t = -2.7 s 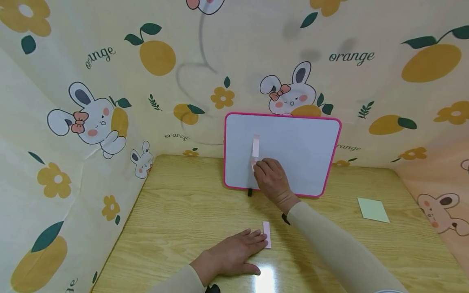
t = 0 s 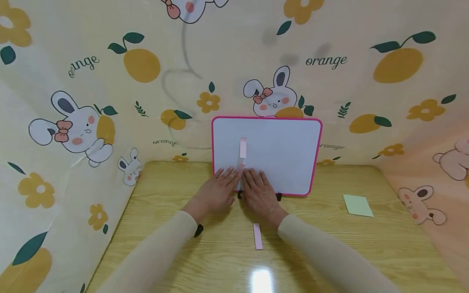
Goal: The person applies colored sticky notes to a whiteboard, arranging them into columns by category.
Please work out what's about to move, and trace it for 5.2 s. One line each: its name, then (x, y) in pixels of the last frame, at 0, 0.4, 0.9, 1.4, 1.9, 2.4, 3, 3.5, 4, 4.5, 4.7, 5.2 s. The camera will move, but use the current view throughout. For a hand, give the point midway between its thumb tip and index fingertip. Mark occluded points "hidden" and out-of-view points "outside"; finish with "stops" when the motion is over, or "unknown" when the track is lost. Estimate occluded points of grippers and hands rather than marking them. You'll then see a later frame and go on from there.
left hand: (242, 186) (244, 180) (245, 178) (243, 176) (240, 176) (241, 176) (245, 177) (243, 179) (238, 194) (249, 216) (254, 225) (263, 244)

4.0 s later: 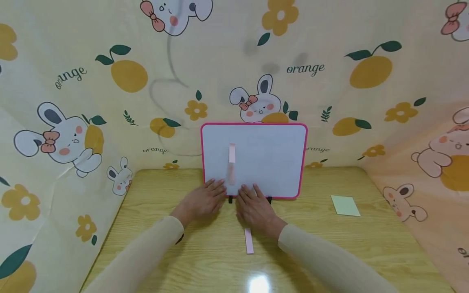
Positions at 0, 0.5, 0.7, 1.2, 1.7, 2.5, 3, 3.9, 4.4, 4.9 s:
narrow pink sticky note pad: (248, 240) (248, 240) (248, 240) (249, 240) (249, 240) (236, 238) (237, 237) (238, 234) hidden hidden
green sticky note pad: (345, 205) (345, 205) (345, 205) (346, 203) (345, 205) (305, 215) (274, 229) (266, 233) stops
left hand: (229, 198) (239, 220) (244, 229) (253, 247) (257, 254) (244, 251) unknown
right hand: (243, 203) (278, 204) (297, 205) (338, 211) (345, 215) (307, 232) (277, 249) (271, 250) (273, 240) (271, 239)

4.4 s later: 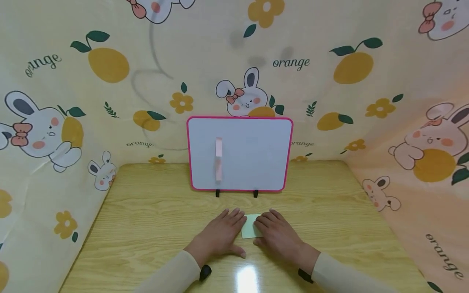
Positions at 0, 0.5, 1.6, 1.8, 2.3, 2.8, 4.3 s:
green sticky note: (253, 225) (252, 226) (251, 224) (251, 223) (251, 221) (251, 219) (252, 210)
right hand: (259, 232) (257, 231) (261, 228) (262, 226) (264, 224) (264, 224) (263, 205)

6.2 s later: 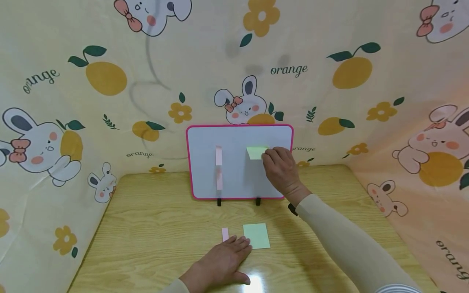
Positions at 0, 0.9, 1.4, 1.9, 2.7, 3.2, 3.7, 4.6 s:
left hand: (256, 263) (255, 264) (256, 261) (254, 213) (252, 163) (252, 163) (252, 163) (258, 162)
right hand: (270, 156) (266, 157) (260, 167) (259, 169) (260, 167) (268, 161) (267, 161) (272, 158)

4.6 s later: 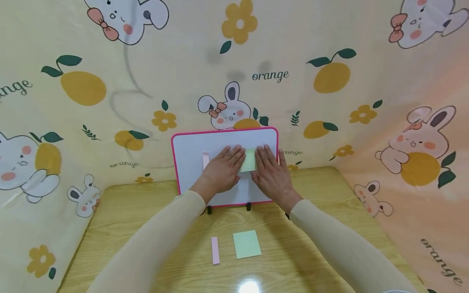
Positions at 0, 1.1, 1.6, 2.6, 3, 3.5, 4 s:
left hand: (245, 167) (245, 166) (238, 167) (242, 186) (240, 205) (243, 241) (246, 251)
right hand: (259, 163) (253, 165) (249, 164) (253, 187) (257, 204) (256, 232) (253, 248)

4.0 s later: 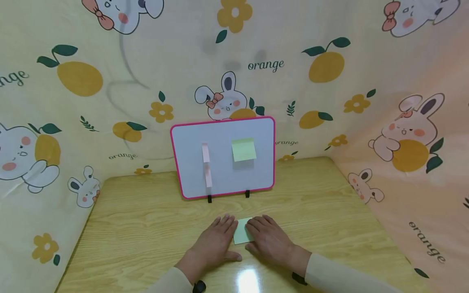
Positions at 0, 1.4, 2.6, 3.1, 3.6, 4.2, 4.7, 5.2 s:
green sticky note pad: (245, 230) (245, 230) (245, 230) (245, 230) (245, 230) (243, 241) stops
right hand: (251, 235) (250, 239) (254, 237) (255, 233) (255, 234) (254, 234) (254, 231) (253, 216)

